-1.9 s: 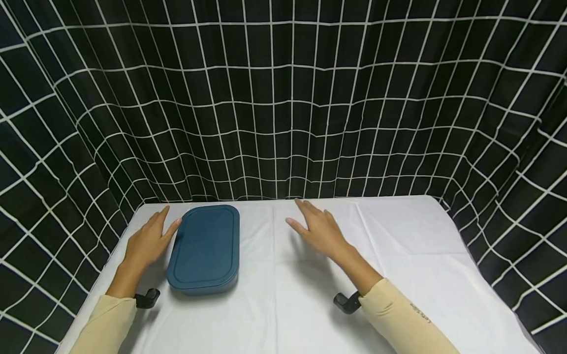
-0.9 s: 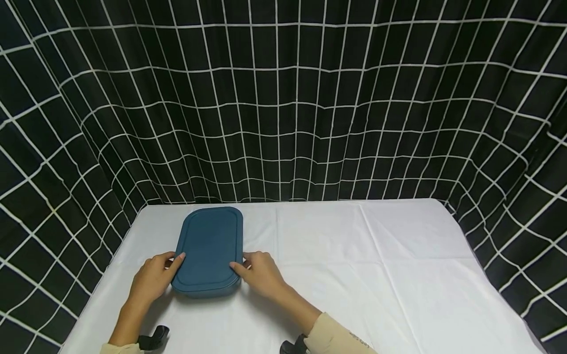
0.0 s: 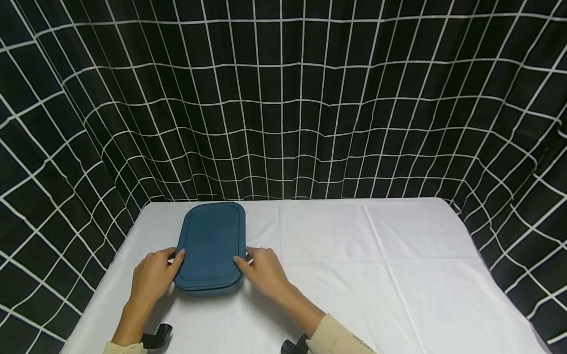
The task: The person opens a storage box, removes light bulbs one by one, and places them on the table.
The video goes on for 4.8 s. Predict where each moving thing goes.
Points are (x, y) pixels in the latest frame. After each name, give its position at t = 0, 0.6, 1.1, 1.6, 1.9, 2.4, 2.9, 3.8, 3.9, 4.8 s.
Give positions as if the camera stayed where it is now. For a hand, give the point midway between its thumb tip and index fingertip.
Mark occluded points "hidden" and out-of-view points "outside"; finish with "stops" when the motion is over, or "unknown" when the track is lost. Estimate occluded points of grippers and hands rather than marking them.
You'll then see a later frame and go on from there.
blue-gray box lid: (212, 243) (219, 242) (242, 250) (266, 272) (279, 286) (285, 301) (284, 305) stops
left hand: (204, 242) (207, 243) (228, 252) (249, 272) (262, 287) (267, 306) (265, 309) (230, 256) (217, 241) (201, 222)
right hand: (253, 249) (264, 250) (289, 260) (312, 285) (325, 302) (329, 315) (329, 317) (312, 285) (306, 278) (270, 250)

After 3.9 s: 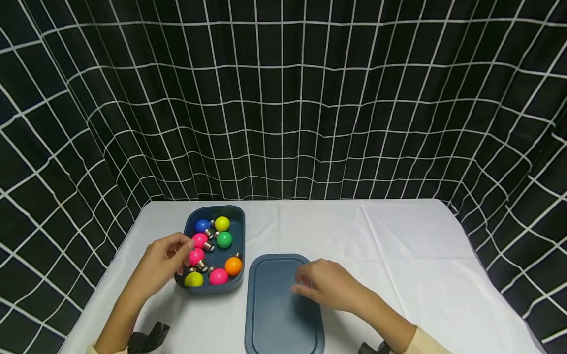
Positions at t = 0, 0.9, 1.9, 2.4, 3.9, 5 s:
orange light bulb: (233, 265) (233, 265) (233, 265) (233, 265) (226, 257) (246, 228)
left hand: (217, 240) (201, 221) (207, 228) stops
right hand: (305, 277) (269, 248) (256, 246) (248, 255) (242, 251) (261, 224)

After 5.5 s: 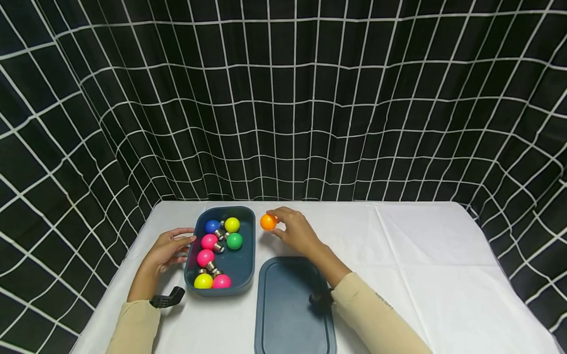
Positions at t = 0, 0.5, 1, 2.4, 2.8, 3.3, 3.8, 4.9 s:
pink light bulb: (221, 281) (221, 281) (221, 281) (221, 281) (221, 281) (219, 282) (218, 282) (233, 261)
right hand: (283, 218) (288, 220) (290, 223) (258, 244) (241, 264) (236, 272) (236, 272) (250, 254)

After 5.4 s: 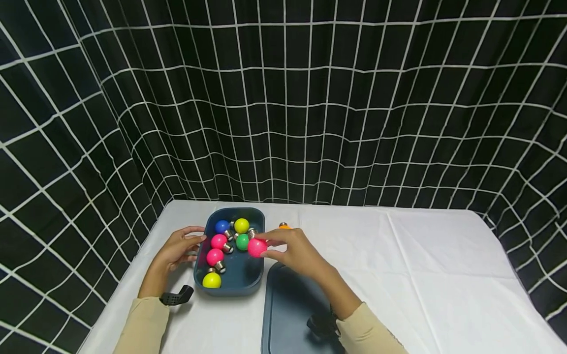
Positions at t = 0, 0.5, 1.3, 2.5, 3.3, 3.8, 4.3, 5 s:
pink light bulb: (257, 247) (274, 231) (296, 222) (306, 232) (307, 234) (320, 229) stops
right hand: (273, 241) (288, 227) (307, 220) (314, 228) (313, 230) (313, 224) (305, 224) (274, 237)

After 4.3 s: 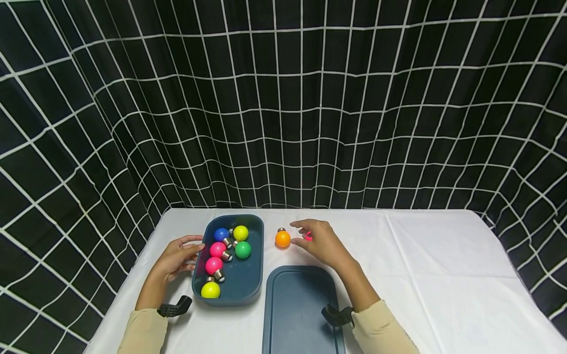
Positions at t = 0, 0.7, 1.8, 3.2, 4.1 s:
right hand: (303, 229) (272, 242) (247, 244) (252, 245) (262, 242)

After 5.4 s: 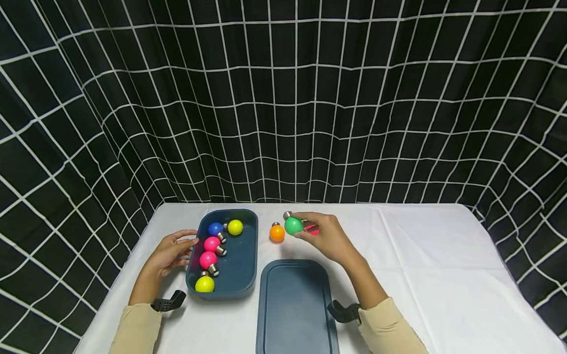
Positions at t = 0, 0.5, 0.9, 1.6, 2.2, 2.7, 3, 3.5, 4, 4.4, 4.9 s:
green light bulb: (293, 225) (319, 214) (330, 214) (331, 223) (326, 229) stops
right hand: (305, 221) (329, 211) (339, 210) (341, 219) (335, 223) (337, 222) (338, 220) (334, 214) (318, 217) (303, 225) (283, 237)

